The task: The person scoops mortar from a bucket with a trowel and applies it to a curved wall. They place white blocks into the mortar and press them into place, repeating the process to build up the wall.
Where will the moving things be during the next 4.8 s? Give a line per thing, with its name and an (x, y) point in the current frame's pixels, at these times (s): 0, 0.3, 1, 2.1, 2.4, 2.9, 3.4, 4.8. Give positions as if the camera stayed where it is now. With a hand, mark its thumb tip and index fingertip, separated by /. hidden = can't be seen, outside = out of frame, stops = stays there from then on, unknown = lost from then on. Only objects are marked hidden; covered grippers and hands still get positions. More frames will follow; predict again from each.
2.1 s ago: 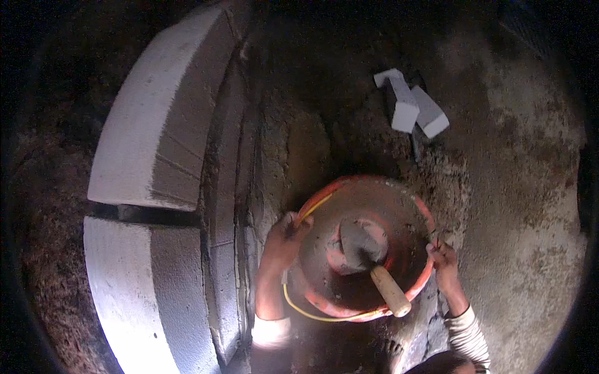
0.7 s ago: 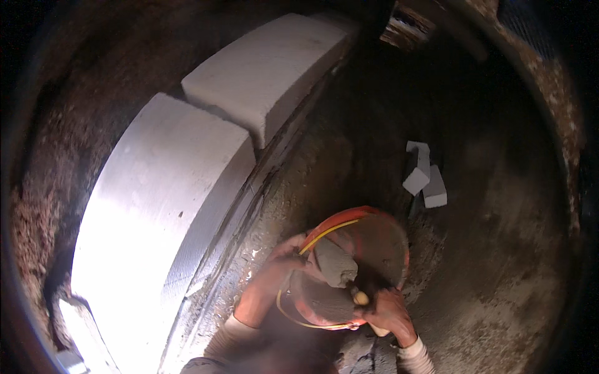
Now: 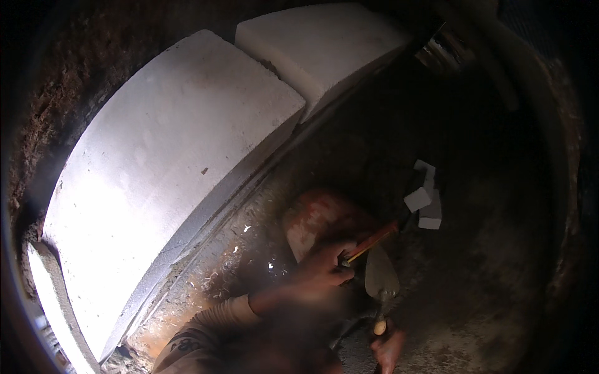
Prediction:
empty orange bucket with yellow handle: (335, 231) (339, 229) (337, 234) (341, 243) (344, 267) (329, 272) (346, 275) hidden
trowel with wooden handle: (384, 294) (398, 307) (417, 314) (430, 316) (382, 315) (323, 289) (320, 288) hidden
left hand: (356, 270)/(354, 256) (351, 271)/(355, 257) (345, 267)/(353, 252) (333, 231)/(340, 215) (302, 240)/(317, 219) (270, 234)/(283, 222) (307, 235)/(317, 223) unknown
right hand: (371, 332)/(378, 328) (371, 340)/(381, 333) (380, 342)/(390, 348) (400, 351)/(410, 344) (367, 353)/(383, 337) (353, 334)/(363, 315) (335, 321)/(354, 299) outside

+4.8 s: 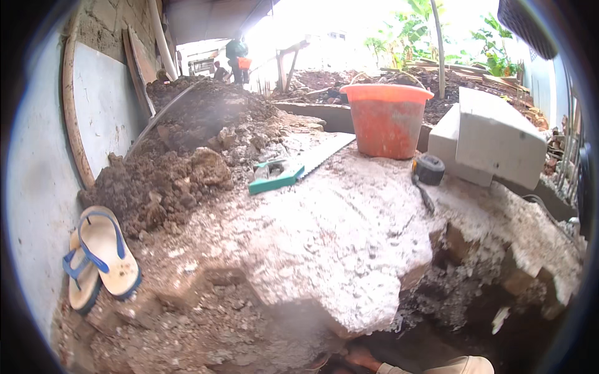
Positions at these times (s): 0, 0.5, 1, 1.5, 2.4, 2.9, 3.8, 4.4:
empty orange bucket with yellow handle: hidden outside outside hidden (293, 92) (302, 124) (313, 123) (313, 123)
trowel with wooden handle: hidden outside (449, 372) (509, 142) (404, 91) outside stops
orange bucket full of mortar: (387, 120) (387, 120) (387, 120) (387, 120) (387, 120) (387, 120) (387, 118) (454, 48)
left hand: (306, 330)/(303, 319) outside outside unknown
right hand: (339, 358)/(342, 351) outside (498, 353)/(485, 341) (571, 142)/(545, 125) (424, 88)/(423, 89) (410, 72)/(410, 75) (404, 100)/(402, 108) (461, 55)/(461, 59)

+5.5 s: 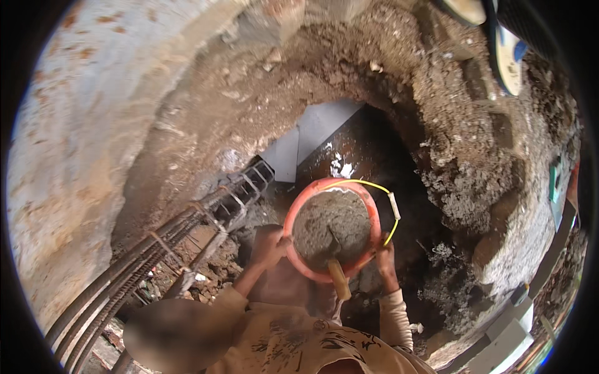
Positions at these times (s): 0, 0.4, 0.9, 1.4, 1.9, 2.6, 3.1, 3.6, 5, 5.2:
orange bucket full of mortar: (332, 230) (348, 187) (361, 148) stops
left hand: (289, 237)/(287, 235) (322, 186)/(320, 186) (341, 150)/(340, 149) (340, 159)/(337, 159) (332, 210)/(330, 208) (340, 206)/(338, 208) (328, 208)/(326, 207) (337, 189)/(337, 188) unknown
right hand: (378, 238)/(376, 238) (380, 197)/(377, 200) (392, 159)/(390, 162) (386, 165)/(390, 163) (351, 213)/(350, 211) (359, 217)/(359, 218) (349, 224)/(349, 222) (344, 232)/(339, 223) unknown

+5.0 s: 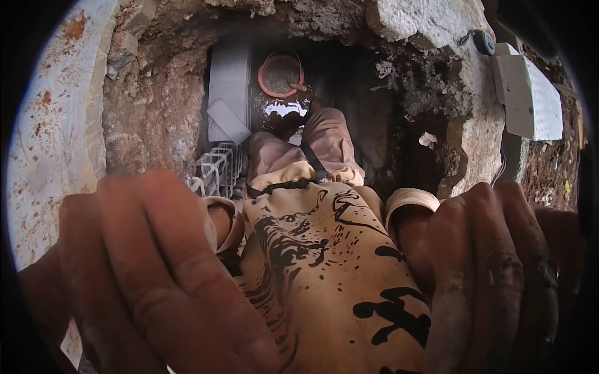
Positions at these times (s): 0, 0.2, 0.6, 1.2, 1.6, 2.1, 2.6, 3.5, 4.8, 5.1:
trowel with wooden handle: (296, 86) (296, 86) (296, 86) (296, 86) (296, 86) (296, 86) (296, 86) (296, 86) (304, 54) (315, 45)
left hand: outside outside outside/(411, 370) unknown
right hand: (564, 219)/(563, 215) (542, 206)/(543, 196) (523, 213)/(527, 202) (511, 268)/(523, 261) (516, 253)/(527, 245) (349, 73)/(331, 64) (324, 101)/(321, 100) (299, 87)/(301, 83) (326, 65)/(315, 58) (326, 62)/(323, 54)

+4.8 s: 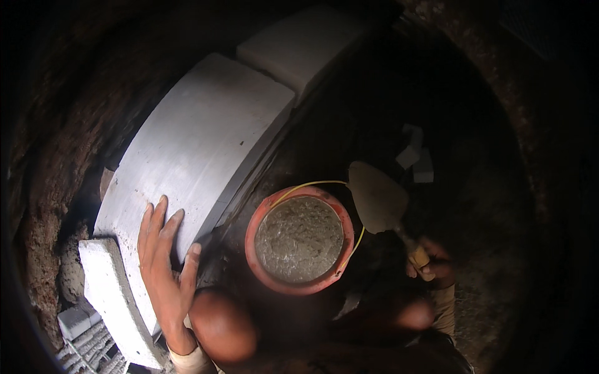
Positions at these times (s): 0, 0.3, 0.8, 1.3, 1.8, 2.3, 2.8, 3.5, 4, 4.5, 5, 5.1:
trowel with wooden handle: (393, 222) (418, 205) (329, 279) (343, 270) (331, 278) (376, 222) (369, 201) (343, 186) (370, 160) (352, 185) (340, 206) (341, 204)
orange bucket full of mortar: (299, 240) (299, 240) (299, 240) (299, 240) (299, 240) (294, 242) (309, 243) (294, 243) (314, 206) (316, 206) stops
left hand: (192, 247)/(178, 217) (200, 254)/(179, 227) (254, 289)/(251, 250) (262, 292)/(258, 270) (265, 292)/(265, 282) (242, 278)/(231, 259) (254, 274)/(257, 270) (230, 263)/(239, 256) (274, 212)/(275, 205) (273, 212)/(278, 205) stops
right hand: (426, 276)/(410, 243) (421, 258)/(418, 233) (372, 306)/(359, 281) (369, 303)/(360, 279) (365, 307)/(353, 282) (386, 279)/(385, 252) (370, 232)/(367, 219) (355, 213)/(347, 200) (379, 194)/(378, 180) (372, 202)/(375, 191) (365, 229)/(366, 214) (369, 224)/(371, 207)

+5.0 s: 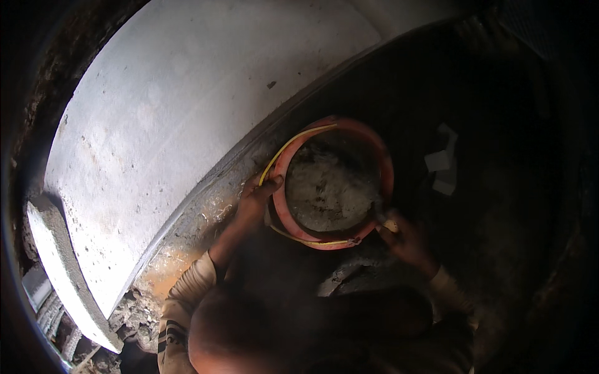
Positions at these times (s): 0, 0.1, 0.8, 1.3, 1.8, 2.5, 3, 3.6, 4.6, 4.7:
trowel with wooden handle: (360, 196) (363, 195) (351, 200) (428, 201) (464, 109) (473, 19) (485, 22) (394, 169) (478, 151) (493, 82)
orange bucket full of mortar: (332, 183) (332, 182) (332, 184) (330, 184) (329, 188) (330, 185) (329, 187) (329, 183) (323, 181) (315, 182)
left hand: (277, 177)/(284, 173) (277, 178)/(284, 175) (276, 179)/(278, 177) (275, 180)/(281, 176) (273, 187)/(278, 181) (276, 186)/(282, 181) (274, 187)/(279, 189) (280, 188)/(285, 177) (265, 179)/(268, 173) (262, 180)/(267, 176)
right hand: (377, 230)/(383, 213) (385, 227)/(393, 208) (353, 232)/(355, 223) (439, 233)/(426, 225) (521, 88)/(512, 75) (489, 46)/(487, 35) (492, 45)/(495, 39) (406, 211)/(410, 196) (488, 185)/(478, 163) (495, 105)/(493, 90)

